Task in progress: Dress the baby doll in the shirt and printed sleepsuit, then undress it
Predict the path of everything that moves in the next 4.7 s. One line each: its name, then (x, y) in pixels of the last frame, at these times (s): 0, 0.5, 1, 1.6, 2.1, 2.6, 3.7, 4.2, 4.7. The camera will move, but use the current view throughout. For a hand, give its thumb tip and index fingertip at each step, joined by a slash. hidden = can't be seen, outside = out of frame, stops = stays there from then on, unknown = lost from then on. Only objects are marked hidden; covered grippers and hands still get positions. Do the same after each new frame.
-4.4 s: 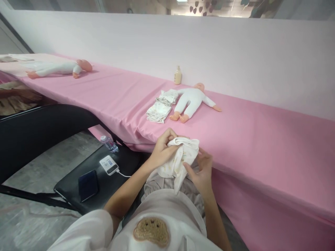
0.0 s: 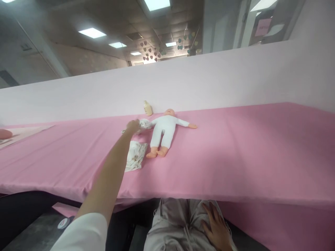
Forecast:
white printed baby shirt: (144, 124) (194, 158) (244, 142) (254, 149) (250, 122) (185, 112) (178, 119) stops
white printed baby pants: (138, 130) (184, 176) (225, 158) (238, 159) (246, 158) stops
left hand: (140, 125)/(137, 121) (173, 173)/(187, 160) (196, 238)/(205, 221) (196, 240)/(208, 233) (175, 178)/(183, 173) (179, 112)/(182, 106) (180, 111)/(182, 107) (175, 108)/(175, 110) (176, 107)/(177, 110)
right hand: (203, 220)/(205, 205) (208, 197)/(192, 192) (241, 141)/(242, 137) (245, 161)/(244, 151) (263, 125)/(261, 121) (194, 102)/(195, 100) (179, 108)/(180, 114) (182, 110)/(180, 111) (186, 108)/(184, 110)

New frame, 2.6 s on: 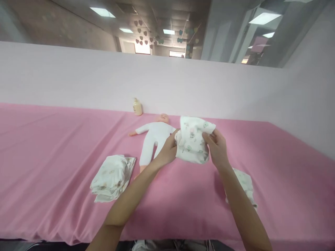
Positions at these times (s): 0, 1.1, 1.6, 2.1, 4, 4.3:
white printed baby shirt: (193, 140) (182, 146) (181, 146) (183, 146) (196, 160) (205, 175)
left hand: (187, 142)/(190, 132) (186, 137)/(188, 130) (181, 132)/(179, 133) (182, 131)/(181, 133) (166, 132)/(166, 138) (174, 143)/(173, 148)
right hand: (206, 132)/(205, 127) (184, 132)/(184, 137) (188, 135)/(184, 134) (193, 132)/(189, 134) unknown

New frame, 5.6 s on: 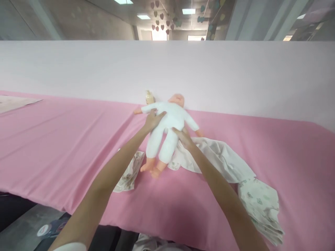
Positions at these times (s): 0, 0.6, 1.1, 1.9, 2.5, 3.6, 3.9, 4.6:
baby doll: (170, 121) (212, 147) (207, 153) (207, 149) (208, 148) (209, 155) (211, 154) (205, 153)
white printed baby shirt: (215, 156) (215, 156) (215, 156) (181, 150) (180, 154) (180, 160) (182, 161) (183, 155)
left hand: (166, 113)/(158, 110) (212, 155)/(198, 136) unknown
right hand: (175, 126)/(177, 121) (221, 157)/(221, 147) (215, 163)/(217, 157) (187, 138)/(187, 133) (188, 141)/(181, 132) (183, 146)/(179, 138) (188, 148)/(186, 141) (214, 153)/(214, 154)

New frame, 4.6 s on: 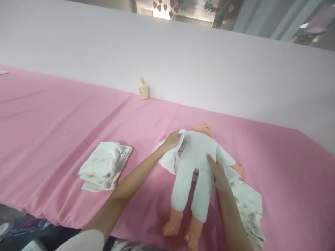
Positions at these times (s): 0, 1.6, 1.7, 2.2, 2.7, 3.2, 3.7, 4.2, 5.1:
baby doll: (198, 155) (178, 153) (179, 150) (179, 147) (180, 143) (180, 144) (186, 148) stops
white printed baby shirt: (174, 155) (169, 138) (169, 137) (167, 137) (169, 138) (176, 137) (181, 147) (180, 146) (183, 147)
left hand: (181, 133)/(182, 136) (191, 149)/(192, 146) (190, 147)/(189, 144) (189, 147)/(187, 141) (204, 140)/(207, 132) (201, 139)/(206, 137) (201, 126)/(196, 124) (191, 130)/(193, 126) (180, 141)/(174, 127)
right hand: (207, 155)/(207, 155) (195, 146)/(190, 152) (196, 143)/(193, 148) (202, 139)/(202, 141) (223, 134)/(221, 129) (223, 136)/(218, 127) (193, 153)/(184, 149) (194, 153)/(182, 148) (193, 137)/(194, 136)

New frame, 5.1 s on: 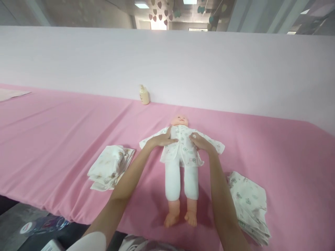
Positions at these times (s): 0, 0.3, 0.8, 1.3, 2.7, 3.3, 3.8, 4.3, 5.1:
baby doll: (181, 146) (179, 141) stops
white printed baby shirt: (182, 146) (180, 139) (170, 139) (195, 143) (191, 140) stops
white printed baby pants: (249, 206) (249, 206) (249, 206) (249, 206) (183, 214) outside (187, 187) (183, 178) (182, 167)
left hand: (178, 140)/(172, 127) (179, 135)/(176, 130) (168, 133)/(169, 136) (175, 131)/(174, 125) (165, 216)/(173, 199) (167, 241)/(175, 220) (164, 151)/(165, 146) (178, 157)/(175, 151) (177, 146)/(182, 140)
right hand: (191, 136)/(192, 134) (188, 133)/(189, 131) (191, 130)/(190, 134) (244, 142)/(246, 140) (195, 223)/(195, 204) outside (211, 151)/(216, 140) (183, 151)/(183, 150) (187, 149)/(186, 146)

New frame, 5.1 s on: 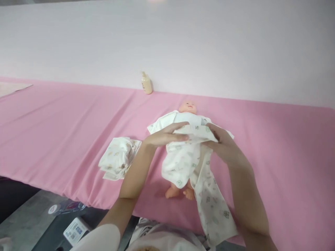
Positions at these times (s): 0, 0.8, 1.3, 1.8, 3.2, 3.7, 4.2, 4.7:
baby doll: (187, 121) (187, 121) (187, 121) (187, 121) hidden hidden (184, 131) (186, 133)
white printed baby pants: (193, 159) (200, 162) (199, 163) (202, 168) (179, 172) (185, 170) (186, 176) (188, 177)
left hand: (188, 138)/(192, 132) (193, 147)/(197, 141) (186, 153)/(190, 149) (183, 177)/(197, 164) unknown
right hand: (199, 141)/(198, 138) (197, 159)/(196, 155) (204, 164)/(191, 155) unknown

